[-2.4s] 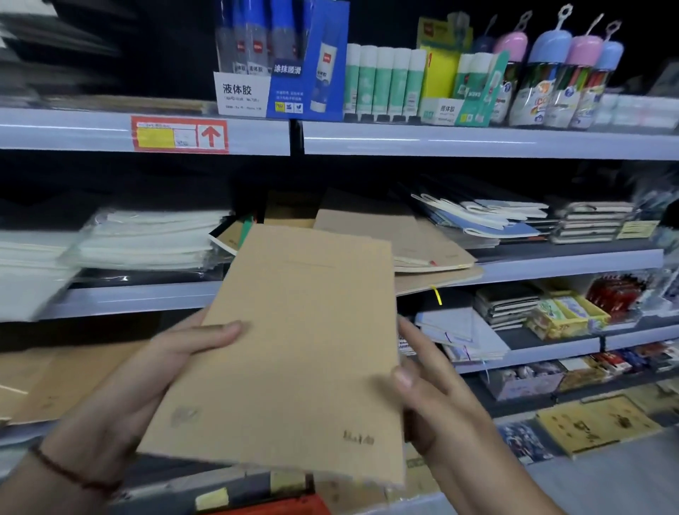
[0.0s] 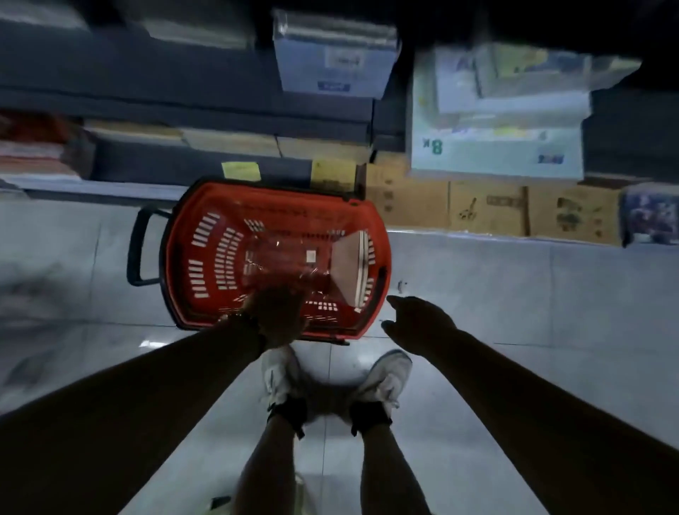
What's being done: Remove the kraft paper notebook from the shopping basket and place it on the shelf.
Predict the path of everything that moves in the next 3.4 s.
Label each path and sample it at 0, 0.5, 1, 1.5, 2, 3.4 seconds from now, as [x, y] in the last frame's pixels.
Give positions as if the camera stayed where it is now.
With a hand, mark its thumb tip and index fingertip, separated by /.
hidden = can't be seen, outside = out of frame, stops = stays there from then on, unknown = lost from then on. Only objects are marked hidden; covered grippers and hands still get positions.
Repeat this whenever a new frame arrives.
kraft paper notebook: [347, 265] [347, 265] [344, 266] [334, 253] [307, 218] hidden
right hand: [385, 318]/[387, 300] [368, 287]/[377, 276] [369, 282]/[377, 275] unknown

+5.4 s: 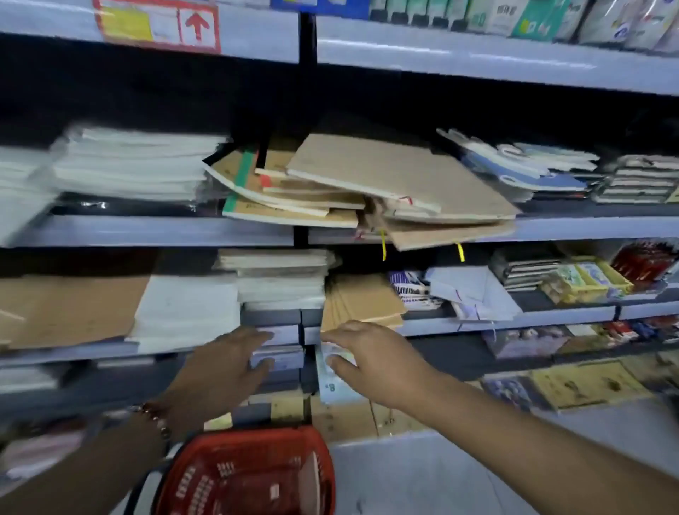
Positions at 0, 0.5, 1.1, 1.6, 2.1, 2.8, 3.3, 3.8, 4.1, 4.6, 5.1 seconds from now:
kraft paper notebook: [310, 484] [310, 484] [310, 484] [294, 471] [276, 452] [282, 438] [378, 350] [445, 203] [450, 188] [448, 178] [452, 178]
right hand: [329, 352]/[321, 335] [325, 498]/[331, 474] [320, 503]/[321, 487] [307, 508]/[318, 483] [307, 486]/[304, 472] [359, 418]/[358, 402] [461, 303]/[441, 283] [497, 215]/[480, 195] [480, 201]/[475, 193] [486, 183]/[480, 189] [486, 185]/[483, 186]

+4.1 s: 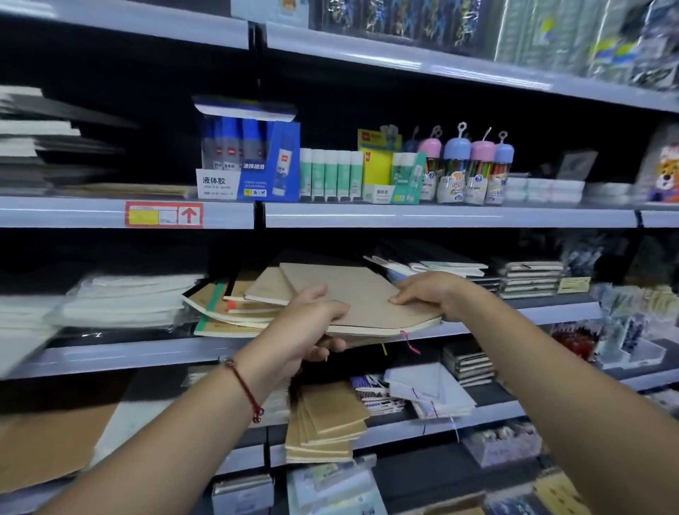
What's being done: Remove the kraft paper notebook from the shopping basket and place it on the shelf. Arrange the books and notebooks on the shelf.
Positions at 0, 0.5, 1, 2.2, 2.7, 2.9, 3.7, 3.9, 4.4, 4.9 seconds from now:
left hand: [347, 307]/[329, 286] [357, 320]/[344, 294] [329, 319]/[324, 290] unknown
right hand: [389, 304]/[390, 298] [398, 290]/[398, 294] [396, 292]/[398, 292] outside outside outside outside outside outside outside

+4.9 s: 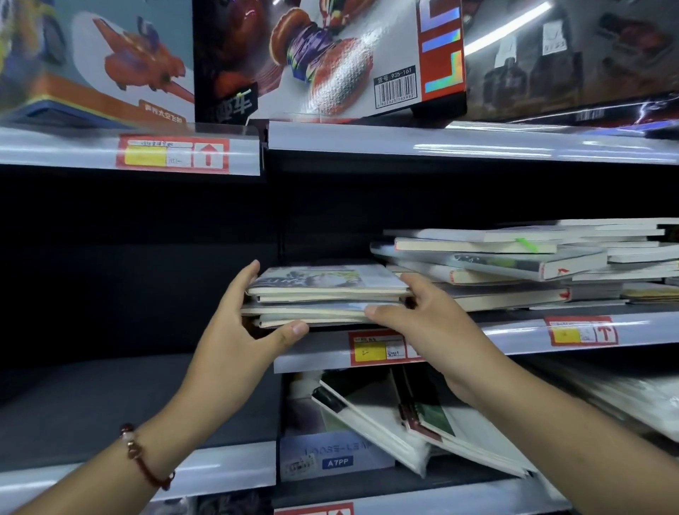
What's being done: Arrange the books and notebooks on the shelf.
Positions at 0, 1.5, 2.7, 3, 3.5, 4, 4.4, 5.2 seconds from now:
stack of thin notebooks: [327, 294] [313, 292] [316, 289] [315, 290] [317, 291] [320, 292] [322, 292] [327, 291]
left hand: [306, 327]/[261, 255] [294, 319]/[252, 255] [291, 309]/[267, 266] [297, 305]/[256, 255] [291, 306]/[266, 265] [301, 300]/[292, 275] [286, 272]/[278, 267] [301, 304]/[297, 281]
right hand: [364, 306]/[380, 270] [358, 304]/[374, 262] [353, 296]/[362, 258] [323, 315]/[315, 253] [337, 306]/[316, 261] [336, 304]/[331, 259] [354, 273]/[370, 251] [405, 311]/[393, 287]

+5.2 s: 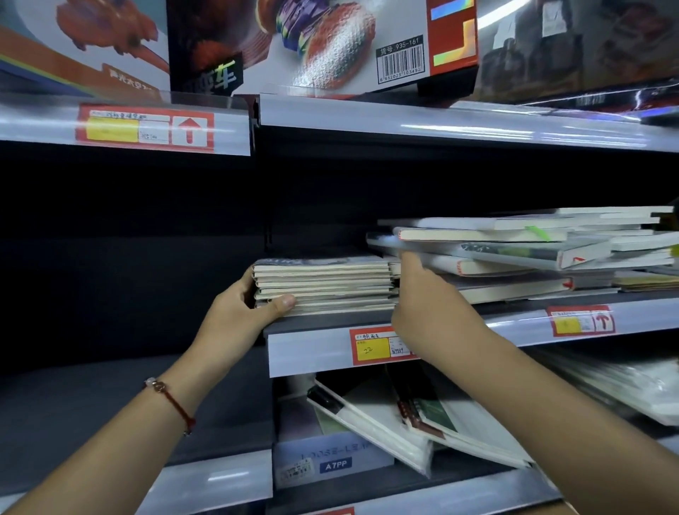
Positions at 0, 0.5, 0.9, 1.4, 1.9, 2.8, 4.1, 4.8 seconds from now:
left hand: [295, 299]/[290, 275] [244, 250]/[296, 266] [240, 248]/[295, 267] [243, 248]/[286, 265] [293, 307]/[279, 274] [283, 270]/[292, 267] [258, 255]/[286, 273] [280, 253]/[289, 251]
right hand: [409, 305]/[395, 280] [384, 285]/[396, 267] [375, 233]/[384, 256] [373, 237]/[386, 260] [380, 241]/[380, 276] [387, 252]/[386, 276] [343, 296]/[344, 244] [324, 301]/[319, 248]

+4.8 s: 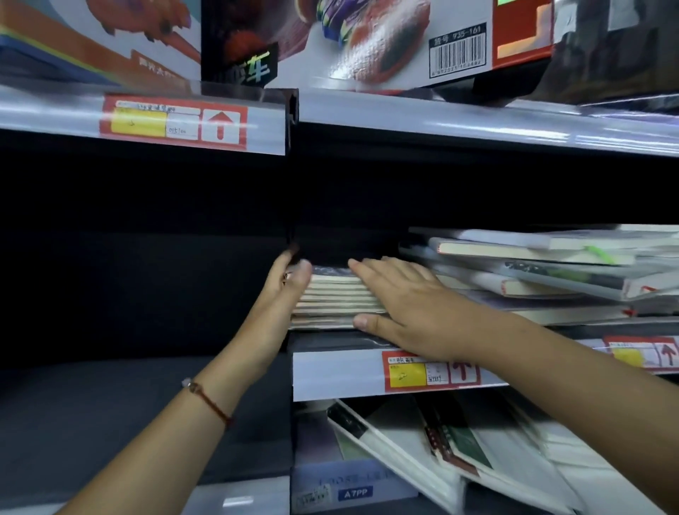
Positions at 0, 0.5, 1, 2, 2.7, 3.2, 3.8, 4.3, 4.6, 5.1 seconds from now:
stack of thick books with green ribbon: [560, 277] [560, 277] [560, 277] [560, 277] [585, 272] [573, 271] [557, 276] [522, 274] [518, 273] [530, 273]
left hand: [310, 262]/[317, 257] [326, 330]/[311, 260] [330, 312]/[312, 259] [531, 260]/[398, 218] [676, 284]/[538, 206] [587, 271]/[517, 213] [572, 326]/[538, 234] [539, 313]/[513, 235] [534, 307]/[499, 234] [543, 302]/[461, 228]
right hand: [354, 315]/[350, 256] [366, 322]/[350, 257] [384, 312]/[372, 257] outside outside [653, 248]/[678, 230] [620, 323]/[642, 231] [557, 315]/[568, 240] [553, 316]/[552, 243] [592, 279]/[621, 241]

